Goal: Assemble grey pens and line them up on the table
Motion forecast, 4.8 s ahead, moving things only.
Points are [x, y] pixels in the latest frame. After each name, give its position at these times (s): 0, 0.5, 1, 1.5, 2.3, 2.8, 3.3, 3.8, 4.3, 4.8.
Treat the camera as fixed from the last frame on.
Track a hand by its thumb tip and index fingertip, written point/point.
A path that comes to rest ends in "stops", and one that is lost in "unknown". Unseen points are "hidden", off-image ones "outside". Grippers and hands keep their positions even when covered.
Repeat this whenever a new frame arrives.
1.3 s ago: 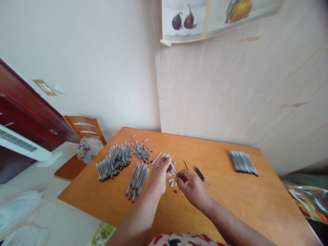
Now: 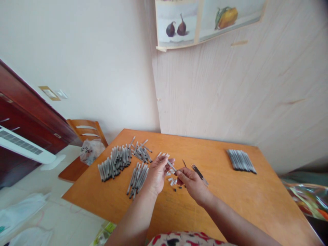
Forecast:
grey pen: [172, 167] [173, 165] [172, 163] [172, 162] [171, 163] [170, 162] [171, 165] [161, 165] stops
left hand: [168, 158]/[167, 158] [164, 158]/[164, 156] [162, 158]/[163, 155] [161, 157]/[161, 155] [161, 157]/[161, 155] [160, 156]/[161, 152] [172, 166]/[174, 165] [161, 163]/[161, 165] stops
right hand: [178, 172]/[178, 180] [180, 171]/[180, 177] [181, 170]/[181, 174] [180, 169]/[181, 171] [181, 169]/[179, 176] [180, 168]/[178, 175] [180, 167]/[177, 175] [181, 180]/[179, 181] [179, 183]/[176, 182] [180, 178]/[179, 179]

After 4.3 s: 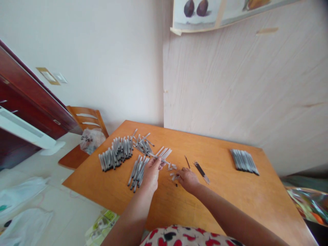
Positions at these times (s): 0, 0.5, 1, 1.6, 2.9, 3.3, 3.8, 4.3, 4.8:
grey pen: [161, 160] [161, 160] [166, 155] [167, 155] [171, 156] [171, 156] [174, 154] [180, 158] [195, 163]
translucent pen cap: hidden [181, 173] [181, 164] [181, 164] [182, 164] [182, 165] [184, 163] [187, 170] [199, 176]
left hand: [162, 157]/[162, 160] [162, 157]/[162, 160] [167, 153]/[167, 155] [170, 155]/[170, 156] [175, 156]/[175, 157] [176, 156]/[176, 158] [182, 159]/[179, 159] [186, 162]/[184, 161] [202, 169]/[199, 168]
right hand: [180, 178]/[177, 177] [181, 174]/[180, 175] [181, 166]/[180, 168] [181, 166]/[181, 169] [184, 165]/[183, 169] [184, 165]/[183, 169] [186, 165]/[183, 168] [193, 166]/[191, 167] [204, 171]/[202, 173]

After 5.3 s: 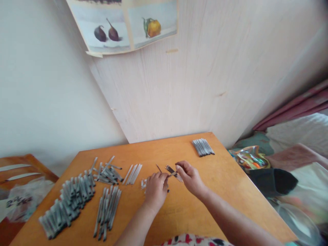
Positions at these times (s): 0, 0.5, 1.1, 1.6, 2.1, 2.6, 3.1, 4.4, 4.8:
grey pen: [173, 174] [175, 183] [197, 150] stops
left hand: [167, 180]/[169, 178] [164, 182]/[168, 179] [144, 194]/[138, 187] [142, 195]/[134, 187] unknown
right hand: [177, 168]/[175, 169] [182, 183]/[183, 187] [203, 159]/[202, 160] [207, 154]/[207, 155] [206, 152]/[206, 154] [205, 153]/[205, 155] [207, 158]/[206, 157] [179, 173]/[179, 172] [173, 181]/[173, 179]

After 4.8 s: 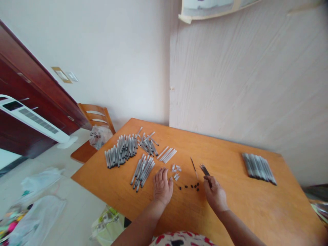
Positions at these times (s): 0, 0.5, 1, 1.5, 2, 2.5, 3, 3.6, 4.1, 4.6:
grey pen barrel: [162, 152] [162, 152] [162, 152] [163, 150] [164, 150] [165, 150] [165, 158] [165, 159] [166, 161] [168, 164]
thin black ink refill: [195, 168] [195, 168] [195, 168] [195, 168] [195, 168] [195, 168] [194, 167] [195, 158] [189, 155] [187, 156]
left hand: [169, 179]/[167, 170] [166, 172]/[164, 165] [160, 157]/[160, 157] [161, 153]/[160, 154] [163, 153]/[165, 151] [165, 156]/[168, 153] [168, 159]/[169, 156] [170, 158]/[171, 158] [172, 161]/[174, 159] [173, 163]/[176, 163]
right hand: [206, 182]/[205, 179] [214, 185]/[213, 183] [226, 186]/[228, 185] [227, 186]/[227, 185] [227, 185]/[227, 185] [210, 177]/[210, 179] [198, 173]/[198, 175] [197, 164]/[197, 163] [197, 156]/[195, 157] [196, 152]/[194, 152]

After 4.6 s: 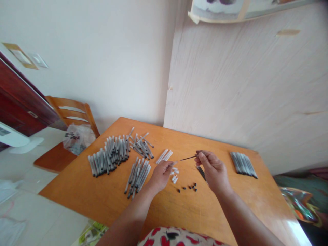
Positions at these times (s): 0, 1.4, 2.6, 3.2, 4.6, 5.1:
grey pen barrel: [168, 167] [175, 169] [167, 169] [176, 164] [178, 167] [179, 168]
thin black ink refill: [191, 158] [181, 164] hidden hidden hidden hidden
small black pen plug: [179, 191] [179, 191] [180, 186] [188, 160] [187, 162] [187, 164]
left hand: [173, 166]/[176, 165] [181, 168]/[182, 169] [171, 163]/[172, 163] [178, 164]/[180, 164] [182, 168]/[183, 168] [182, 169]/[184, 170]
right hand: [201, 154]/[197, 154] [188, 166]/[183, 160] [182, 187]/[180, 189] [191, 164]/[189, 162] [188, 163]/[186, 161] [188, 165]/[186, 166]

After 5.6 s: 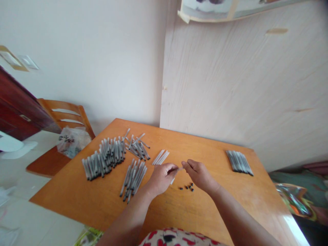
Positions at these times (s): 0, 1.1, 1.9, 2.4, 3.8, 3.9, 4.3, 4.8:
grey pen barrel: [174, 170] [177, 168] [170, 166] [171, 165] [175, 175] [175, 173] [177, 178] [188, 170]
small black pen plug: hidden [183, 164] hidden hidden hidden hidden hidden [184, 154]
left hand: [179, 171]/[181, 172] [181, 172]/[180, 172] [167, 156]/[166, 158] [164, 157]/[165, 155] [168, 161]/[168, 160] [169, 161]/[169, 161] [171, 163]/[172, 163] [168, 162]/[167, 162]
right hand: [183, 163]/[188, 173] [186, 160]/[188, 170] [174, 176]/[175, 177] [178, 170]/[176, 177] [178, 175]/[175, 182] [176, 174]/[174, 179] [176, 173]/[175, 180] [186, 164]/[187, 170]

